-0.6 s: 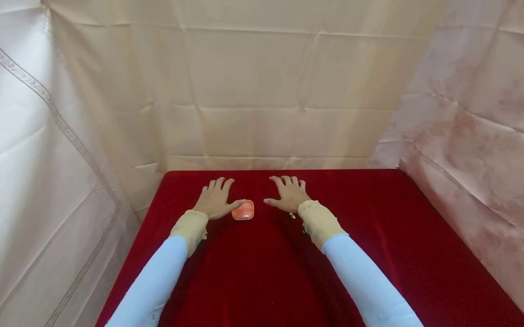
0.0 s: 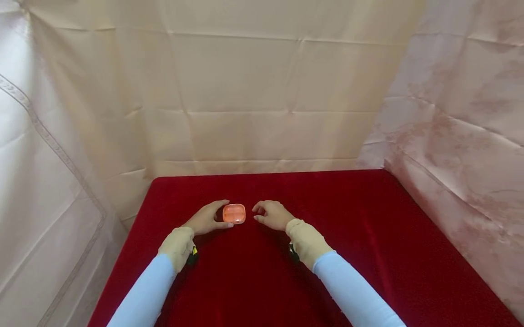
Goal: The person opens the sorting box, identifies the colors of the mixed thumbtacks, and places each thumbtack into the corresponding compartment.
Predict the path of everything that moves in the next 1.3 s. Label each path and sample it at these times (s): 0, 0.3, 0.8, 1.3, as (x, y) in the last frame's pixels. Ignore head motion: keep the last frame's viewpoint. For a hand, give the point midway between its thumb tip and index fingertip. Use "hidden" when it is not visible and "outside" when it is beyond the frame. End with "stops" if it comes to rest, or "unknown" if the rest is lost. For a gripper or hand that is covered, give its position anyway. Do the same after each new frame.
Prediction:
orange sorting box with clear lid: (234, 213) (236, 216) (242, 233) (245, 239)
left hand: (232, 213) (235, 217) (242, 234) (247, 242)
right hand: (255, 214) (250, 217) (250, 237) (255, 244)

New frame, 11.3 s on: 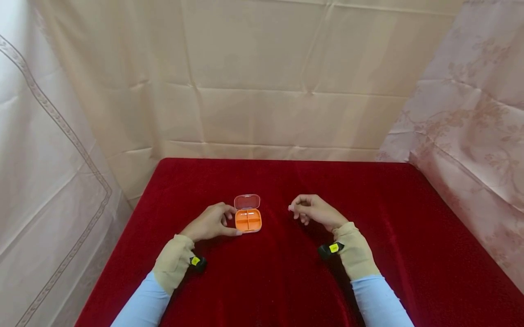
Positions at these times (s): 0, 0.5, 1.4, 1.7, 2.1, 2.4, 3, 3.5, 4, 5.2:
pink thumbtack: (290, 210) (287, 212) (283, 214) (282, 214) (280, 215) (280, 214) (280, 216) (281, 214) (281, 213) (273, 216)
right hand: (292, 209) (288, 211) (285, 214) (284, 214) (282, 215) (282, 214) (281, 214) (282, 213) (281, 213) (275, 215)

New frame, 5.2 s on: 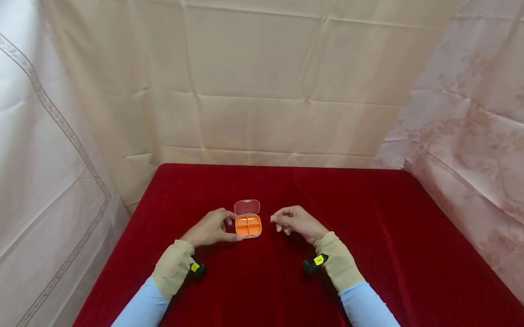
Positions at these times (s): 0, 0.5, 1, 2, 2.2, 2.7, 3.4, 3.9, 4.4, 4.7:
pink thumbtack: (272, 221) (267, 223) (264, 223) (254, 221) (252, 220) (249, 222) hidden hidden hidden hidden
right hand: (273, 220) (269, 222) (266, 221) (254, 220) (253, 219) (250, 220) (250, 220) (252, 219) (286, 201) (298, 212)

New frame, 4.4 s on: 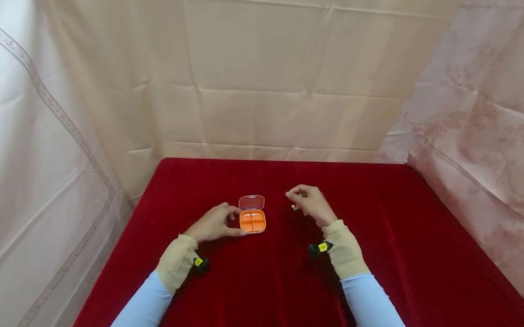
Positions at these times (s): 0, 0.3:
right hand: (287, 196) (300, 207)

